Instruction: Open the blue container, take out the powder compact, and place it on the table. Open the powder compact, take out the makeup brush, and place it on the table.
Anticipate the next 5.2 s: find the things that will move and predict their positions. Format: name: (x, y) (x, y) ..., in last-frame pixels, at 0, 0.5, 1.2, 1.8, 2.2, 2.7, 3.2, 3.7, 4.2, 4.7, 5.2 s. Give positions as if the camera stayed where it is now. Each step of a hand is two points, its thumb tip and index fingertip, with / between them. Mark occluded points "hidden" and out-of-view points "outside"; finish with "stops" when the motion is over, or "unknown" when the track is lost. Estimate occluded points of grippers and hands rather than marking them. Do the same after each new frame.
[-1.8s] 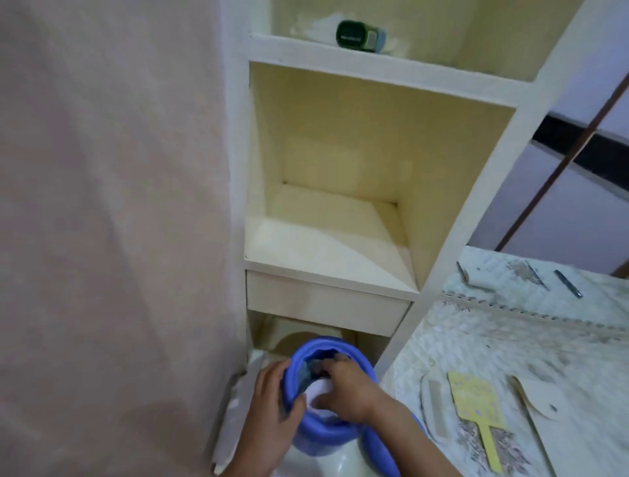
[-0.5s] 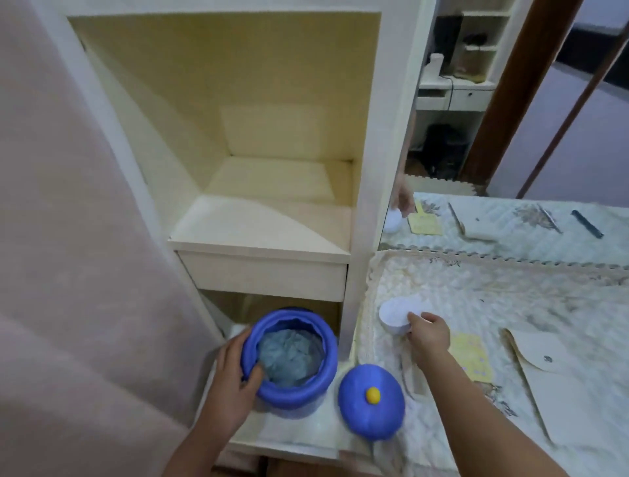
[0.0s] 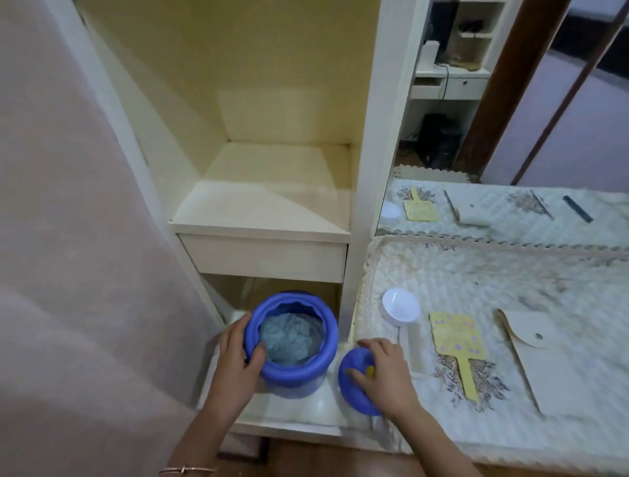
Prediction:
blue lid with yellow knob: (364, 380) (371, 379) (286, 330) (284, 330) (287, 329) (287, 329) (287, 329) (287, 329) (287, 329) hidden hidden
round white powder compact: (401, 306) (401, 306) (401, 306) (401, 306) (401, 306) (401, 306) (401, 306) (405, 304) (490, 305) outside outside
left hand: (261, 344)/(253, 315) (268, 342)/(253, 315) (265, 338)/(255, 320) (264, 353)/(251, 318) (260, 347)/(252, 326) outside (445, 435)/(456, 427) (419, 325)/(385, 287) (499, 331)/(464, 277) outside outside
right hand: (344, 373)/(355, 347) (361, 369)/(363, 354) (276, 328)/(277, 315) (277, 322)/(283, 301) (302, 361)/(319, 332) outside/(485, 458) (542, 469)/(530, 452) (438, 320)/(432, 294) (478, 317)/(472, 287) outside outside

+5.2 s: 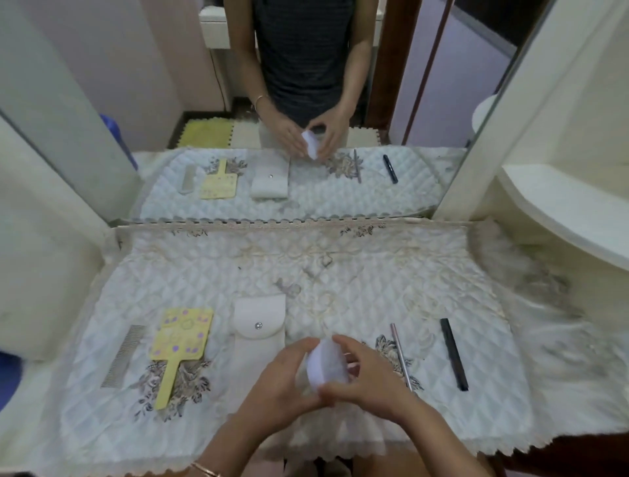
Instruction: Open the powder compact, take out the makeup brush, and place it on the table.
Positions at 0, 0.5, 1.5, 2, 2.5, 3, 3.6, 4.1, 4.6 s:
round white powder compact: (325, 365) (314, 351) (340, 335) (338, 337) (338, 329) stops
slim pink-silver makeup brush: (401, 358) (401, 358) (401, 358) (401, 358) (381, 341) (381, 329) (400, 361) (394, 369) (394, 369)
small pink-silver cap: hidden hidden hidden hidden hidden hidden (383, 341) (380, 346) (377, 352)
black cosmetic pencil: (454, 354) (454, 354) (454, 354) (454, 354) (454, 354) (454, 354) (454, 354) (454, 354) (409, 329)
left hand: (347, 409)/(323, 337) (329, 385)/(309, 332) (362, 369)/(327, 330) (355, 380)/(333, 348) (343, 333)/(341, 326) (371, 304)/(381, 315) (383, 331)/(379, 329) (381, 344)/(378, 351) (384, 312)/(387, 298)
right hand: (316, 389)/(326, 332) (317, 373)/(326, 320) (359, 303)/(349, 296) (382, 301)/(376, 292) (379, 348)/(379, 348) (382, 333)/(377, 333) (393, 334)/(393, 335) (412, 335)/(413, 335) (403, 329)/(402, 323)

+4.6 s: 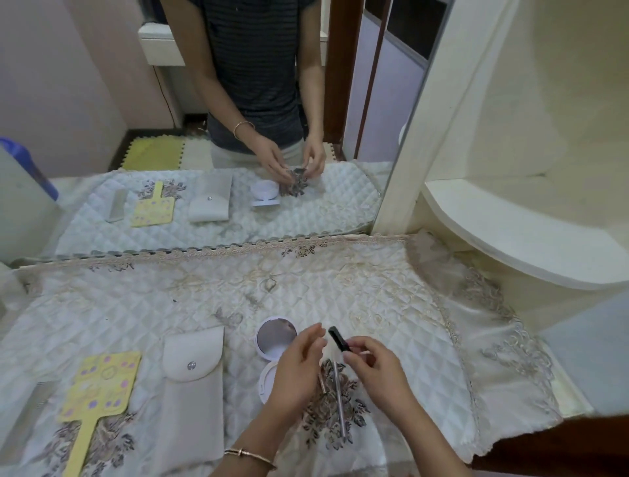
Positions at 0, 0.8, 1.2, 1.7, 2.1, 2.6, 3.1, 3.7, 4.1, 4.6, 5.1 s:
black cosmetic pencil: (348, 352) (411, 376) (383, 371) (383, 374) (357, 380) (315, 389) stops
small black cap: hidden (358, 349) (353, 366) (353, 375) stops
white snap-button brush pouch: (192, 398) (192, 398) (192, 398) (192, 398) (192, 398) (200, 396) (167, 400) (123, 407) (122, 424) (104, 438) (20, 474)
pair of gray-handled makeup brushes: hidden hidden hidden hidden hidden hidden hidden hidden (185, 358) (165, 344) (168, 403)
left hand: (322, 338)/(326, 321) (360, 343)/(361, 336) (358, 359)/(355, 356) (363, 387)/(351, 373) (283, 396)/(282, 388) (200, 407)/(168, 372) (173, 403)/(166, 380) (102, 451)/(131, 398) (105, 463)/(134, 412) (109, 434)/(119, 401) (21, 466)/(20, 449)
right hand: (343, 352)/(341, 347) (398, 365)/(398, 365) (368, 357)/(371, 358) (369, 364)/(369, 357) (353, 357)/(350, 338) (229, 417)/(209, 373) (191, 357)/(182, 360) (175, 312)/(160, 306) (129, 378)/(138, 359) (149, 307)/(145, 311) (141, 352)/(138, 350)

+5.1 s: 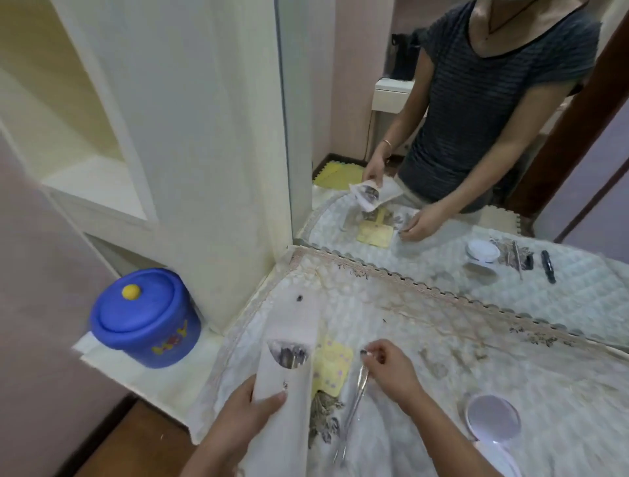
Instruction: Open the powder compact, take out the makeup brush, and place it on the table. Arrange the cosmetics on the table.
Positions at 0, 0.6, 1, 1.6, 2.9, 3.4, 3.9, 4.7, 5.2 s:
white snap-button brush pouch: (285, 403) (328, 425) (334, 430) (296, 414) (369, 435) (417, 454) (409, 440) (417, 413) (419, 440)
pair of gray-handled makeup brushes: (352, 408) hidden hidden (356, 398) (356, 398) (356, 398) (358, 392) (361, 407) (358, 393)
thin gray-handled makeup brush: hidden (350, 381) (361, 384) (371, 353) hidden (380, 427) (380, 427) (380, 427) (385, 392)
yellow hand mirror: (332, 369) (332, 369) (332, 369) (332, 369) (332, 369) (332, 369) (332, 369) (332, 369) (320, 372)
left hand: (292, 399)/(286, 384) (339, 423)/(337, 400) (343, 424)/(348, 405) (300, 414)/(300, 392) (382, 409)/(386, 403) (409, 424)/(416, 405) (353, 430)/(360, 403) (352, 433)/(364, 410) (311, 459)/(322, 412)
right hand: (365, 355)/(363, 352) (348, 381)/(352, 376) (353, 387)/(353, 377) (405, 330)/(407, 330) (372, 408)/(373, 389) (432, 452)/(448, 419) (412, 449)/(434, 396) (387, 435)/(392, 405) (351, 420)/(351, 419)

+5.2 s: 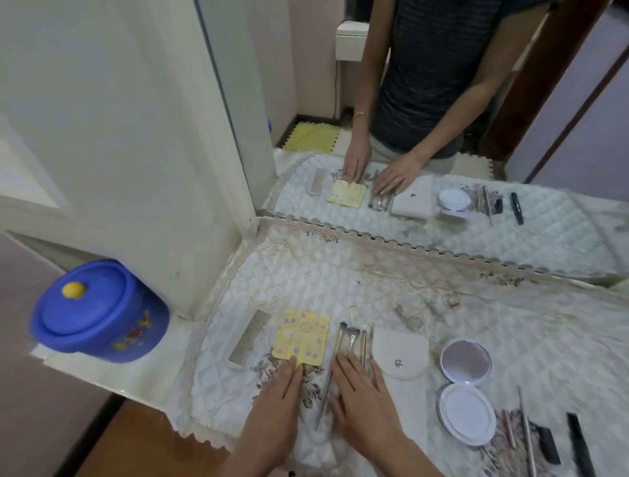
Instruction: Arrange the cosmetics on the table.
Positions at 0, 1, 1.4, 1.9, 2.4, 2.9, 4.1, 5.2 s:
round white powder compact: (467, 390) (467, 390) (467, 390) (467, 390) (467, 390) (464, 385) (506, 391) (506, 391)
slim pink-silver makeup brush: (527, 436) (527, 436) (527, 436) (527, 436) (527, 436) (527, 436) (554, 453) (513, 446)
small pink-silver cap: (508, 429) (508, 429) (508, 429) (508, 429) (508, 429) hidden hidden (485, 424)
white snap-button brush pouch: (401, 388) (401, 388) (401, 388) (390, 391) (391, 390) (392, 377) (386, 388) (386, 388)
pair of gray-handled makeup brushes: (339, 356) (340, 344) (340, 344) (342, 343) (345, 348) (336, 375) stops
thin gray-handled makeup brush: (364, 352) (352, 374) (352, 374) (359, 374) (363, 356) (360, 386) stops
white comb: (248, 337) (262, 328) (273, 330) (269, 348) stops
left hand: (297, 424)/(305, 379) (257, 353)/(272, 329) (267, 353)/(272, 347) (355, 400)/(361, 399) (356, 398)/(357, 388) (416, 435)/(402, 384) (510, 463)/(510, 430) (494, 458)/(488, 417)
right hand: (331, 384)/(334, 381) (290, 373)/(306, 370) (291, 387)/(310, 364) (370, 415)/(392, 393) (378, 417)/(399, 384) (442, 413)/(466, 380) (539, 449)/(534, 437) (489, 445)/(479, 439)

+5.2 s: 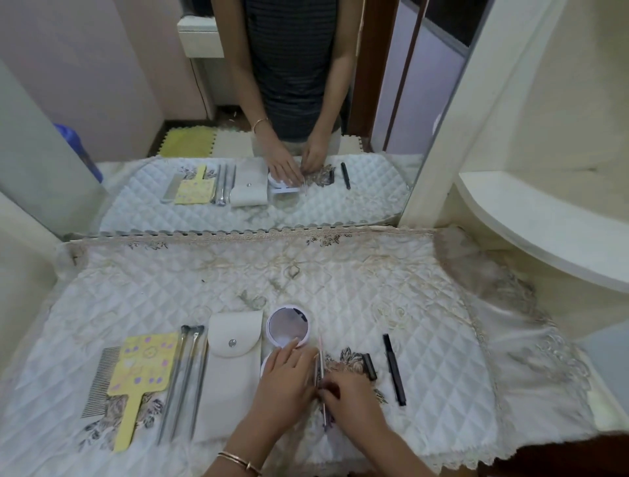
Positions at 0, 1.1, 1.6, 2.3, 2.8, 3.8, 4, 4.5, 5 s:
black cosmetic pencil: (394, 370) (351, 364) (345, 375) (342, 369) (341, 367) (340, 364) (339, 367) stops
small black cap: (370, 367) (342, 372) (331, 368) stops
left hand: (322, 397)/(319, 364) (332, 385)/(342, 361) (322, 425)/(323, 362) (317, 359)/(308, 378) (316, 362)/(308, 372) (317, 405)/(315, 363) (320, 404)/(319, 363) (326, 405)/(318, 364) (332, 387)/(328, 355)
right hand: (318, 388)/(312, 386) (346, 370)/(346, 358) (334, 376)/(334, 340) (327, 382)/(324, 345) (327, 378)/(326, 333) (333, 369)/(333, 351) (332, 362)/(332, 342) (332, 362)/(327, 343) (335, 372)/(331, 355)

